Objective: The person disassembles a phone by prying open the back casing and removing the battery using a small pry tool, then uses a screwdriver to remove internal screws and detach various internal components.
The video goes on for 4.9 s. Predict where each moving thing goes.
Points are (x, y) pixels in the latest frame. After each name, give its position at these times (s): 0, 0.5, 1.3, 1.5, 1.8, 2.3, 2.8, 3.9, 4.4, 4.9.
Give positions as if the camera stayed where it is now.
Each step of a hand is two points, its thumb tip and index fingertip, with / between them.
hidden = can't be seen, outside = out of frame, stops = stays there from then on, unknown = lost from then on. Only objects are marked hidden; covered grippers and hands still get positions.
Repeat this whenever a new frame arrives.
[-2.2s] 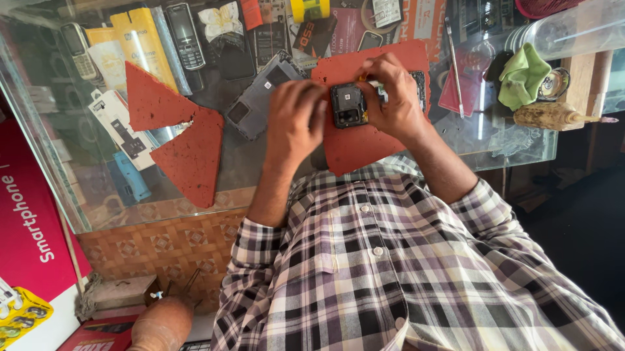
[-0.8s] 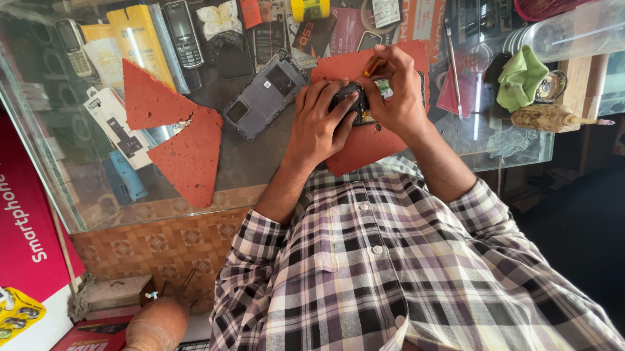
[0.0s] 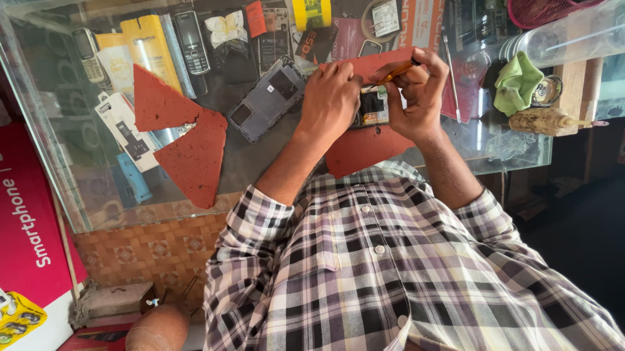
orange precision screwdriver: (394, 73) (417, 75) (396, 80) (363, 88) (349, 94) (322, 98) (335, 93) (316, 146) (361, 81) (339, 94)
left hand: (354, 91)/(353, 87) (353, 87)/(353, 85) (335, 95)/(332, 87) (297, 96)/(286, 88) (265, 106)/(258, 96) (283, 113)/(281, 105) (347, 139)/(322, 100) (330, 125)/(319, 104) (345, 137)/(323, 96) (346, 135)/(322, 94)
right hand: (388, 83)/(414, 52) (408, 85)/(444, 55) (388, 91)/(421, 61) (356, 100)/(379, 76) (346, 102)/(358, 83) (337, 109)/(329, 102) (336, 102)/(337, 85) (335, 139)/(317, 127) (352, 97)/(377, 66) (347, 102)/(352, 87)

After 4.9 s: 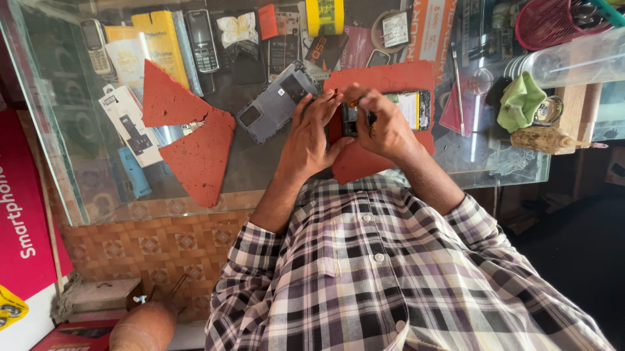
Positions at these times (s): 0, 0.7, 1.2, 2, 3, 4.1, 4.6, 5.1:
orange precision screwdriver: (352, 98) (354, 97) (359, 94) (398, 97) (365, 113) (359, 117) (352, 116) (364, 107)
left hand: (353, 139)/(333, 98) (354, 141)/(334, 96) (354, 140)/(334, 96) (343, 97)/(339, 96) (290, 102)/(286, 95) (357, 138)/(339, 97) stops
right hand: (357, 107)/(366, 93) (350, 107)/(362, 88) (359, 101)/(371, 78) (389, 107)/(416, 82) (354, 120)/(372, 105) (355, 117)/(364, 108) (357, 116)/(359, 108) (357, 117)/(367, 100)

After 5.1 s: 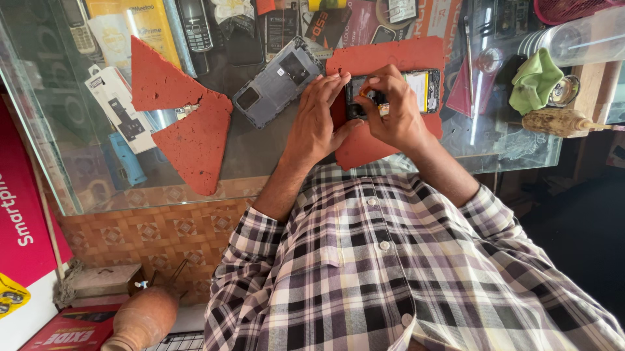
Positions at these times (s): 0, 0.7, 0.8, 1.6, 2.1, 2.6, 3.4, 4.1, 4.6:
orange precision screwdriver: (366, 90) (366, 98) (364, 95) (380, 83) (369, 88) (355, 101) (346, 105) (353, 99) (354, 113)
left hand: (363, 124)/(343, 79) (364, 125)/(344, 80) (364, 124)/(344, 79) (356, 109)/(351, 93) (311, 88)/(309, 80) (288, 83)/(284, 72) (354, 120)/(329, 79) (350, 122)/(329, 80) (349, 121)/(322, 78)
right hand: (358, 101)/(370, 81) (365, 101)/(374, 80) (367, 104)/(373, 86) (379, 91)/(397, 66) (365, 97)/(389, 71) (356, 106)/(363, 92) (352, 106)/(352, 97) (351, 107)/(356, 91) (355, 109)/(348, 95)

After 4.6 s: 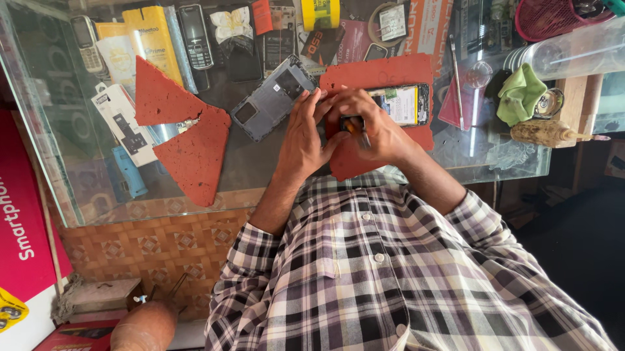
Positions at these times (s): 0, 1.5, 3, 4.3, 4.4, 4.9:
orange precision screwdriver: (350, 126) (356, 146) (353, 163) (378, 124) (376, 125) (354, 133)
left hand: (346, 133)/(318, 92) (344, 104)/(336, 110) (340, 109)/(336, 102) (358, 137)/(344, 90) (359, 135)/(345, 91) (355, 131)/(343, 89)
right hand: (351, 121)/(343, 109) (353, 175)/(345, 159) (366, 172)/(350, 161) (373, 129)/(394, 118) (371, 129)/(390, 120) (358, 139)/(358, 134)

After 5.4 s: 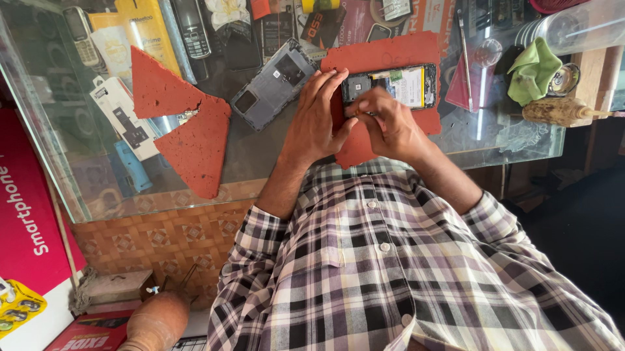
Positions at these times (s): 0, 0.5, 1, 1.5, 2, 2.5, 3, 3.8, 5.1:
orange precision screwdriver: (361, 109) (363, 100) (367, 103) (391, 90) (401, 85) (400, 85) (400, 83) (399, 83) (421, 62)
opened smartphone with exposed battery: (390, 89) (389, 91) (387, 90) (383, 92) (385, 91) (385, 91) (385, 91) (384, 90) (377, 89)
left hand: (358, 119)/(341, 75) (356, 119)/(340, 75) (355, 119)/(339, 76) (351, 119)/(347, 113) (349, 121)/(349, 115) (348, 121)/(347, 114) (352, 125)/(349, 118) (341, 115)/(341, 114) (346, 111)/(336, 111)
right hand: (360, 116)/(363, 103) (354, 117)/(368, 94) (362, 114)/(374, 93) (387, 99)/(411, 72) (394, 92)/(428, 62) (393, 92)/(426, 62) (393, 94)/(424, 61) (391, 93)/(423, 62) (416, 74)/(447, 42)

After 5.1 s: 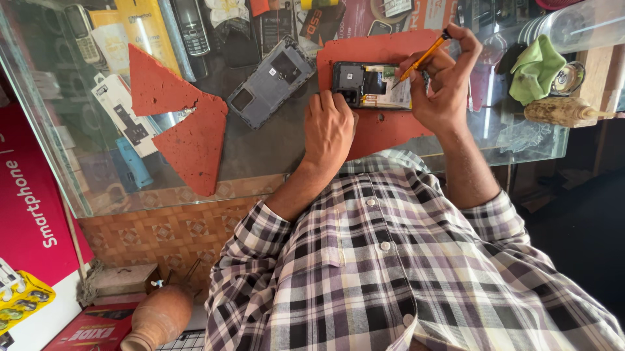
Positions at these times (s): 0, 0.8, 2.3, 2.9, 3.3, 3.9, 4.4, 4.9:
orange precision screwdriver: (422, 59) (420, 87) (353, 91) (336, 98) (348, 91) (409, 79) stops
opened smartphone with exposed battery: (378, 87) (380, 105) (370, 102) (370, 100) (365, 99) (369, 106) stops
left hand: (347, 109)/(336, 109) (344, 109)/(329, 99) (330, 109)/(324, 98) (328, 109)/(322, 98) (326, 109)/(321, 103) (334, 109)/(326, 105) (328, 103)/(324, 102) (335, 111)/(323, 106)
right hand: (418, 71)/(448, 38) (407, 102)/(439, 67) (348, 102)/(369, 80) (335, 106)/(339, 92) (351, 98)/(362, 78) (395, 91)/(435, 64) stops

